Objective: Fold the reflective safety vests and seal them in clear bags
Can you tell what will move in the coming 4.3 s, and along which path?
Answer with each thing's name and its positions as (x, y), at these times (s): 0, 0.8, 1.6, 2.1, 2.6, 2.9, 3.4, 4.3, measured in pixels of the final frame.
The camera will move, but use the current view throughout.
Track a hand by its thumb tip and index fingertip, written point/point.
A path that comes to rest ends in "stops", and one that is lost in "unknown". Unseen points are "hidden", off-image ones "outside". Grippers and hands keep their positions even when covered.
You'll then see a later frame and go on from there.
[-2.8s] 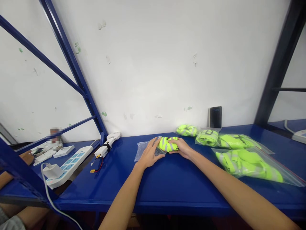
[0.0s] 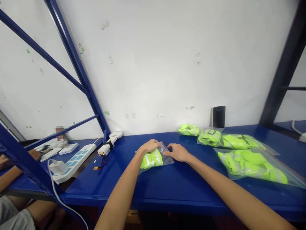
folded neon yellow reflective vest: (151, 159) (164, 165) (164, 167) (161, 164) (159, 162) (159, 161) (161, 160) (161, 164)
small clear zip bag: (154, 158) (164, 165) (164, 167) (161, 164) (159, 162) (159, 161) (161, 160) (161, 164)
left hand: (160, 146)/(160, 148) (163, 144)/(163, 145) (164, 147)/(164, 148) (157, 142)/(157, 146) (154, 140)/(156, 143) (153, 139)/(156, 143) (156, 142)/(156, 143) (160, 146)/(160, 147)
right hand: (164, 153)/(167, 150) (166, 143)/(165, 147) (165, 146)/(165, 150) (168, 146)/(171, 150) (169, 143)/(174, 147) (169, 143)/(171, 146) (171, 142)/(171, 145) (167, 146)/(167, 148)

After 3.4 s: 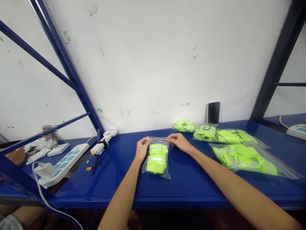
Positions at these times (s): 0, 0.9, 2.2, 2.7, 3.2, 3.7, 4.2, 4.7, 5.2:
folded neon yellow reflective vest: (157, 158) (157, 162) (159, 164) (160, 162) (160, 161) (159, 146) (154, 143) (150, 140) (151, 140)
small clear zip bag: (157, 158) (157, 162) (159, 165) (160, 161) (160, 161) (160, 145) (155, 145) (151, 140) (152, 140)
left hand: (152, 139)/(152, 141) (156, 143)/(156, 145) (160, 146)/(160, 146) (155, 142)/(156, 143) (154, 140)/(157, 143) (143, 136)/(147, 135) (159, 145)/(157, 147) (160, 145)/(159, 148) (156, 142)/(157, 146)
right hand: (167, 139)/(168, 142) (163, 143)/(163, 145) (161, 146)/(162, 148) (165, 144)/(164, 146) (166, 143)/(166, 145) (168, 135)/(168, 140) (161, 144)/(162, 147) stops

